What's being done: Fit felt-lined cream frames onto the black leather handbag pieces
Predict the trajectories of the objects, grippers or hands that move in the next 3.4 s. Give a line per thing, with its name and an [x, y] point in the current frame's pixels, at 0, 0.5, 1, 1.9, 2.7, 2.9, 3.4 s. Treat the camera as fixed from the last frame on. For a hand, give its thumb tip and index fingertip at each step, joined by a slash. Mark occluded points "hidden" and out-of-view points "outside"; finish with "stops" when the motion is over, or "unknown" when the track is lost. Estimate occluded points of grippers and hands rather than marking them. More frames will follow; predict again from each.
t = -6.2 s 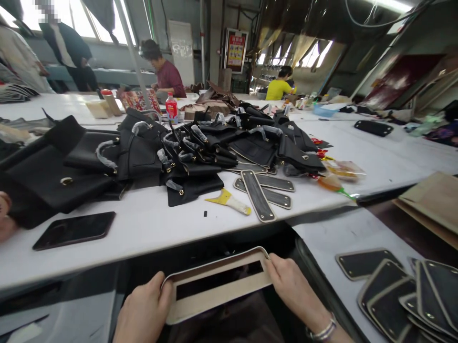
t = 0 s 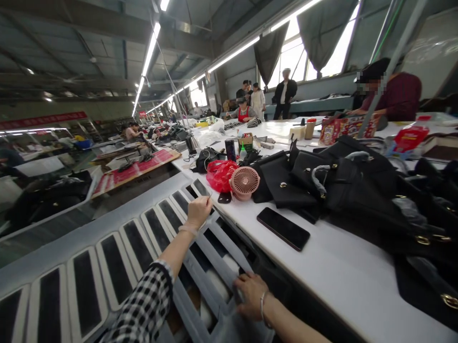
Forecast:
felt-lined cream frame with black flap: [200, 191] [176, 161] [277, 294] hidden hidden hidden hidden
left hand: [207, 202]/[203, 202] [161, 159]/[159, 160] outside unknown
right hand: [239, 314]/[235, 290] [226, 293]/[230, 278] [290, 307]/[277, 273] unknown

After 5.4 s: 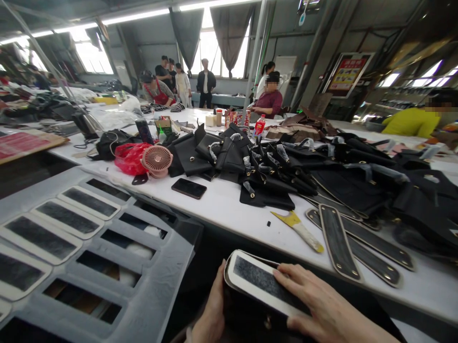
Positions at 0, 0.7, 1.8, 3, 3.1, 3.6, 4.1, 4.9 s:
black leather handbag body with cream rim: [254, 311] [253, 311] hidden [251, 299] [252, 300] [260, 301] [267, 306] [261, 304]
felt-lined cream frame with black flap: [272, 286] [274, 287] [277, 286] [264, 282] [266, 283] [281, 286] [289, 291] [288, 292]
right hand: [296, 318]/[272, 274] [285, 298]/[268, 281] [258, 267]/[255, 273] [252, 251]/[249, 259] [252, 252]/[249, 258] [261, 268]/[255, 275] [262, 281]/[248, 277] [257, 288]/[245, 279]

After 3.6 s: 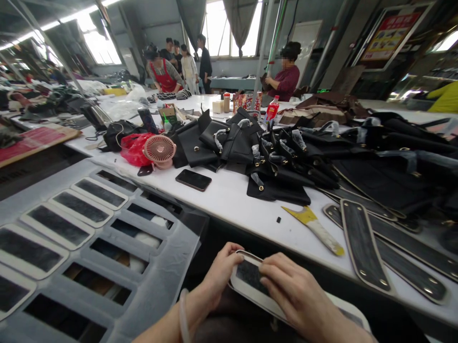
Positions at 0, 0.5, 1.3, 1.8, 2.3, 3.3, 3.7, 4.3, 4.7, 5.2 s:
black leather handbag body with cream rim: [263, 312] [271, 318] [264, 313] [249, 307] [244, 301] [245, 313] [245, 315] [286, 328] [308, 339] [288, 326]
felt-lined cream frame with black flap: [290, 295] [299, 302] [298, 301] [295, 302] [291, 296] [297, 306] [298, 306] [293, 303] [291, 301] [287, 296]
left hand: [242, 259]/[244, 253] [241, 297]/[252, 290] [226, 265]/[222, 264] [230, 248]/[250, 260] unknown
right hand: [266, 274]/[259, 280] [267, 287]/[252, 280] [261, 292]/[249, 280] [245, 278]/[234, 269] [240, 274]/[229, 266] [243, 281]/[232, 278] [249, 291]/[240, 270] [248, 298]/[237, 274] [262, 289]/[259, 269] [362, 300]/[355, 291]

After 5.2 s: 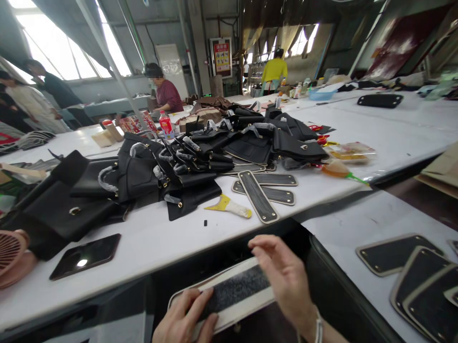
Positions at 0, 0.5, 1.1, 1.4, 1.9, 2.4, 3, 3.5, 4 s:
black leather handbag body with cream rim: [236, 323] [249, 311] [260, 306] [262, 305] [272, 303] [272, 302] [275, 300] [258, 312] [241, 325]
felt-lined cream frame with black flap: [228, 294] [228, 292] [230, 287] [231, 285] [230, 288] [231, 291] [228, 295] [231, 295] [233, 296]
left hand: [212, 317]/[211, 290] [240, 301]/[239, 277] [270, 314]/[261, 273] [271, 309]/[262, 274] [276, 301]/[278, 270] [276, 297]/[277, 270] [270, 285]/[276, 276] unknown
right hand: [255, 251]/[253, 247] [251, 249]/[248, 274] [258, 250]/[247, 265] [262, 251]/[248, 262] [262, 252]/[250, 265] [260, 251]/[254, 266] [258, 257]/[254, 269] unknown

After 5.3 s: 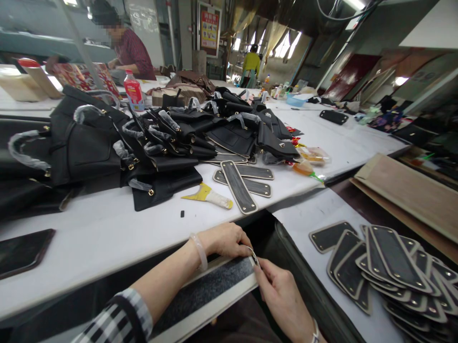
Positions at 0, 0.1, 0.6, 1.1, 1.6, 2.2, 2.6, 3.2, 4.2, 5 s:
black leather handbag body with cream rim: [222, 313] [220, 313] [221, 313] [219, 313] [218, 315] [223, 311] [205, 316] outside [204, 332] [205, 337]
left hand: [249, 254]/[253, 256] [247, 254]/[253, 256] [245, 250]/[254, 254] [244, 251]/[255, 256] [244, 252]/[253, 255] [244, 253]/[250, 252] [233, 246]/[243, 238] [136, 319]/[159, 303] [137, 315]/[148, 297] [129, 331]/[150, 305]
right hand: [254, 265]/[247, 271] [253, 267]/[248, 265] [251, 270]/[248, 262] [253, 270]/[246, 254] [255, 268]/[248, 266] [253, 251]/[240, 250] [247, 249]/[237, 237] [164, 332]/outside outside [143, 342]/outside

